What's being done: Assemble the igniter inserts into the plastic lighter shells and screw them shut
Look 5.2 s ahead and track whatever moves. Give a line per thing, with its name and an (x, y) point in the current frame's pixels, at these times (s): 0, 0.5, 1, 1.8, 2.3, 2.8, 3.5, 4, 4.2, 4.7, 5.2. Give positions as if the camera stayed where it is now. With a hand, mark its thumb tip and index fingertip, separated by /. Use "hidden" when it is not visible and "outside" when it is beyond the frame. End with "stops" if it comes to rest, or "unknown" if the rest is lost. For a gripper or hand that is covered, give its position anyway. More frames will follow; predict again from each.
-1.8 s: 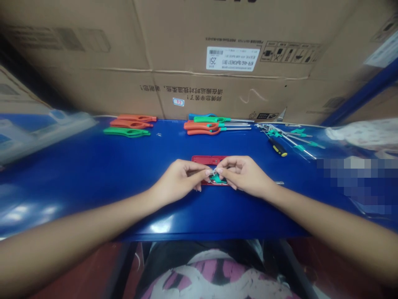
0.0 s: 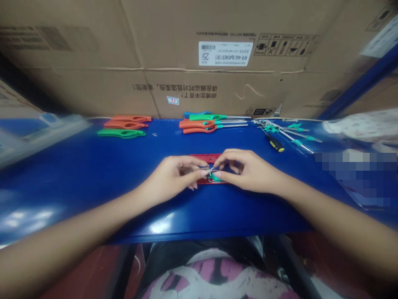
left hand: (209, 173)/(208, 171) (202, 179)/(204, 177) (200, 177)/(202, 176) (198, 177)/(202, 176) (196, 177)/(202, 175) (195, 177)/(202, 176) (198, 177)/(202, 171) (203, 186)/(214, 180) (203, 185)/(213, 182) (203, 183)/(213, 182) (204, 182)/(214, 180)
right hand: (217, 176)/(216, 172) (223, 182)/(226, 179) (223, 179)/(226, 179) (221, 177)/(221, 179) (218, 176)/(220, 179) (220, 178)/(222, 180) (218, 180)/(221, 180) (222, 176)/(219, 180) (224, 177)/(220, 181) stops

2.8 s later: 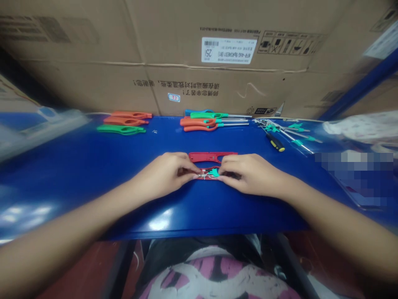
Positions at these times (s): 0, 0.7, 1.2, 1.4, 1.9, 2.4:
left hand: (196, 175)/(202, 174) (199, 174)/(203, 169) (204, 184)/(214, 179) (204, 183)/(214, 180) (204, 181)/(213, 180) (205, 180)/(214, 178)

